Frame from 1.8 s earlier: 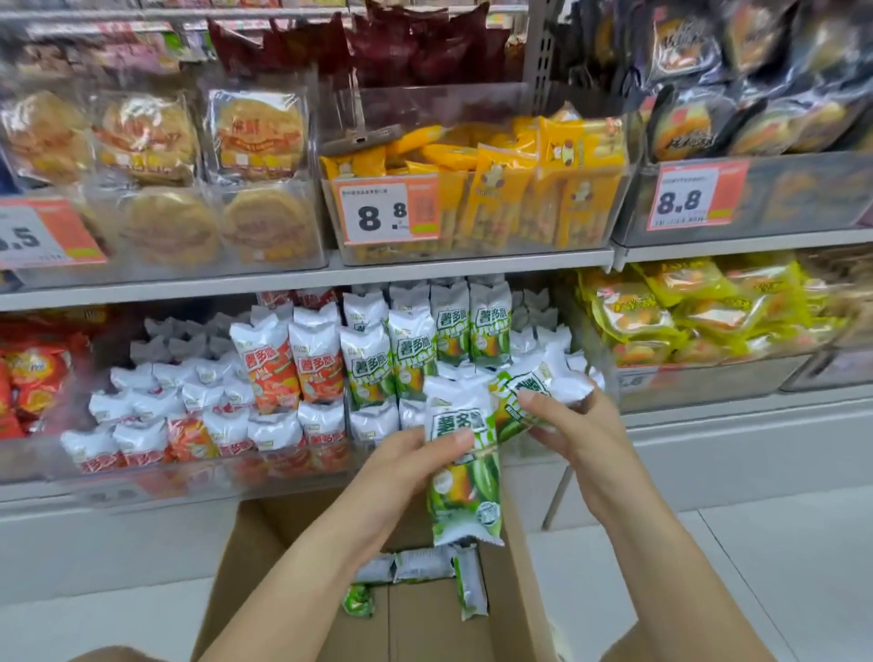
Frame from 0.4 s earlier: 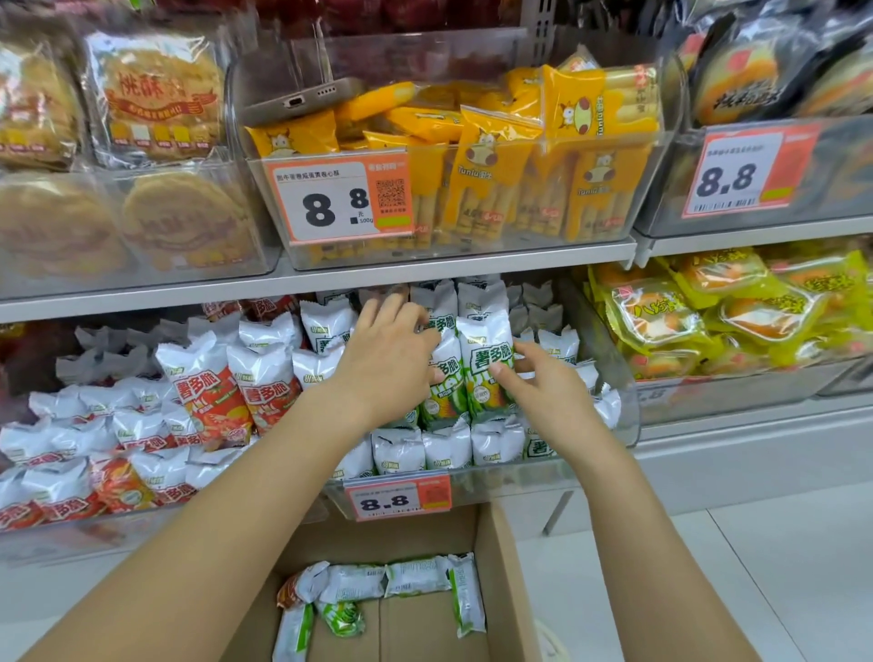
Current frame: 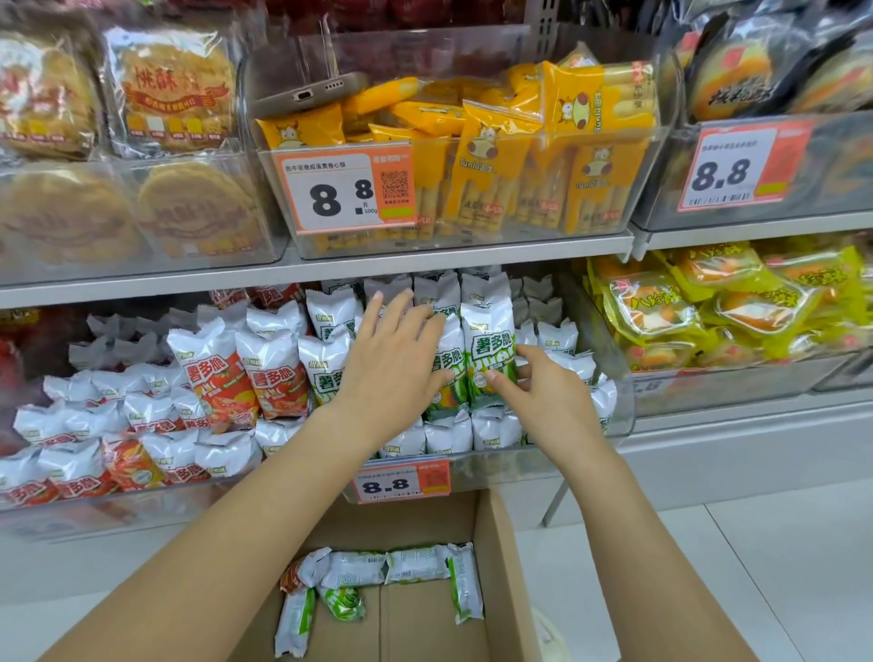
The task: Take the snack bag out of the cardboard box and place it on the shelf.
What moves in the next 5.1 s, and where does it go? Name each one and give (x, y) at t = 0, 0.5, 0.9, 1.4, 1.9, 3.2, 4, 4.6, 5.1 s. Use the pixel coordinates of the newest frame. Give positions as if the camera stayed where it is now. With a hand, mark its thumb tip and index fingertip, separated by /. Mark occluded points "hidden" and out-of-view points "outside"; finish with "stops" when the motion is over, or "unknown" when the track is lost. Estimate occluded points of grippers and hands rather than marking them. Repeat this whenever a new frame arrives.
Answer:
green and white snack bag: hidden hidden outside outside outside outside (251, 627) (135, 584) (162, 586)
green and white snack bag: hidden hidden outside outside outside outside outside (301, 582) (323, 484)
left hand: (450, 371)/(435, 315) (439, 364)/(433, 315) (324, 630)/(337, 622) outside outside outside (241, 643)/(257, 585) (87, 546)/(131, 532) (124, 551)/(211, 497)
right hand: (486, 367)/(511, 341) (509, 347)/(530, 323) (407, 557)/(405, 527) outside outside outside outside (258, 575)/(283, 556) (283, 522)/(320, 452)

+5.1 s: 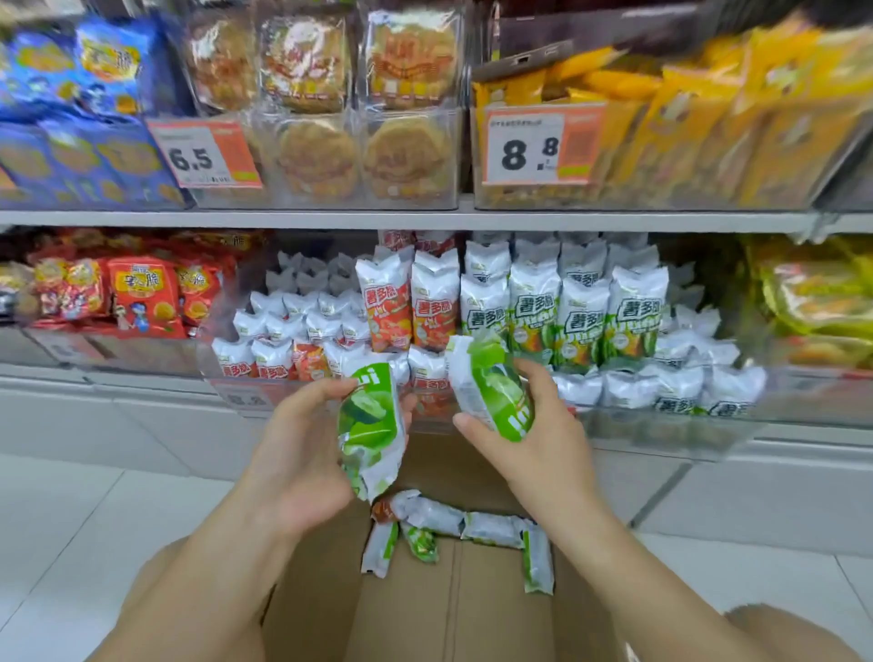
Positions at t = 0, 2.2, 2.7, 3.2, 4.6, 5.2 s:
green and white snack bag: (371, 429) (607, 341) (615, 346) (624, 351) (691, 241) (661, 250)
green and white snack bag: (490, 385) (703, 308) (665, 236) (654, 238) (654, 238) hidden
left hand: (368, 385)/(400, 379) (646, 310)/(592, 290) unknown
right hand: (455, 408)/(487, 361) (696, 281)/(700, 304) (669, 228)/(691, 217) (685, 253)/(678, 252) (669, 256)/(710, 247) (650, 283)/(673, 267)

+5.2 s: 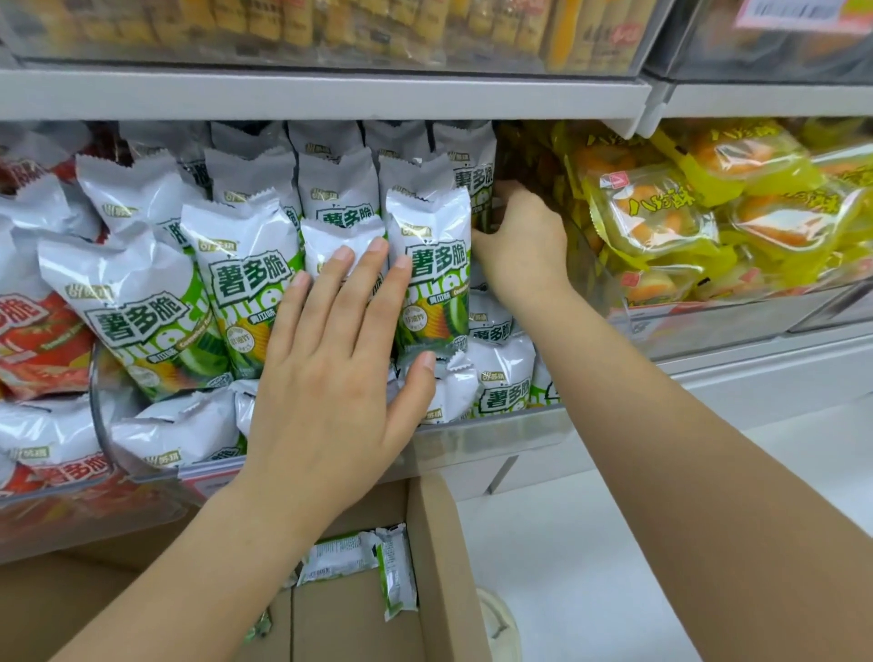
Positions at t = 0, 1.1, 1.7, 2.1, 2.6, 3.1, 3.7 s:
green and white snack bag: (397, 571) (397, 571) (387, 553) (384, 564) outside outside outside
green and white snack bag: (259, 574) (259, 574) (268, 571) (261, 650) outside outside outside
left hand: (420, 342)/(391, 257) outside/(181, 654) (240, 612)/(269, 553) outside/(241, 624) outside outside outside
right hand: (459, 218)/(485, 192) (312, 631)/(318, 632) (372, 606)/(380, 549) (368, 612)/(370, 568) outside outside outside/(338, 660)

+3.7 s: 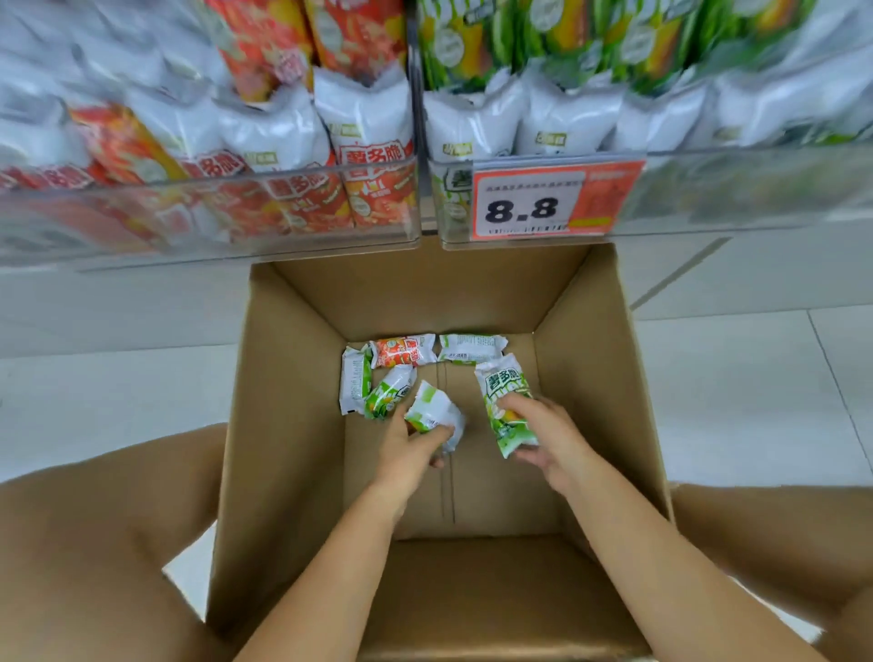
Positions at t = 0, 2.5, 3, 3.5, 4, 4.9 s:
green and white snack bag: (507, 404) outside outside outside stops
green and white snack bag: (435, 415) hidden hidden outside outside outside
right hand: (493, 405)/(502, 402) outside outside outside outside (681, 139)/(625, 139)

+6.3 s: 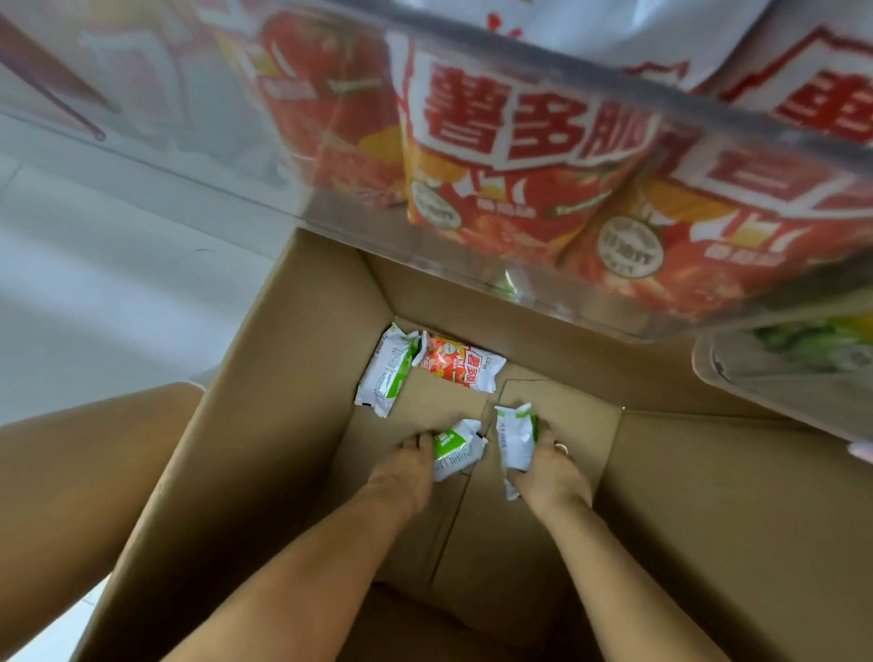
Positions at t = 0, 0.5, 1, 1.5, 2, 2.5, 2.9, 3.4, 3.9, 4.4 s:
green and white snack bag: (516, 444) (501, 468) hidden hidden hidden hidden hidden hidden hidden hidden
left hand: (430, 476)/(426, 426) (477, 515)/(456, 468) unknown
right hand: (505, 470)/(540, 424) (476, 491)/(493, 476) unknown

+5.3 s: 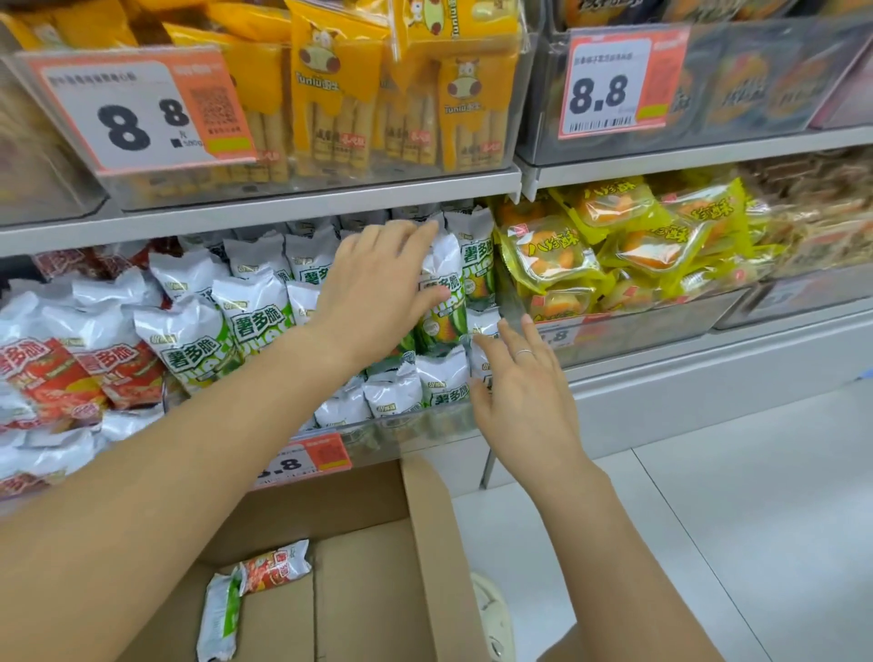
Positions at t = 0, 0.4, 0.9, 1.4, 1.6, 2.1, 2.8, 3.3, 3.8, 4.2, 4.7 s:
green and white snack bag: (220, 614) (220, 614) (220, 614) (222, 588) (230, 611) (254, 650) outside outside outside outside outside
red and white snack bag: (274, 566) (274, 566) (274, 566) (260, 569) (280, 602) (291, 610) (227, 615) (92, 617) outside outside (16, 384)
left hand: (450, 284)/(433, 228) (212, 590)/(239, 576) (194, 654)/(189, 653) (230, 612)/(219, 595) (243, 627)/(243, 614) (258, 656)/(238, 651) outside outside outside outside outside
right hand: (476, 378)/(482, 341) (345, 501)/(332, 482) (271, 592)/(271, 577) (273, 584)/(266, 543) (276, 620)/(295, 580) (280, 641)/(297, 617) outside/(215, 634) outside/(84, 593) outside outside outside

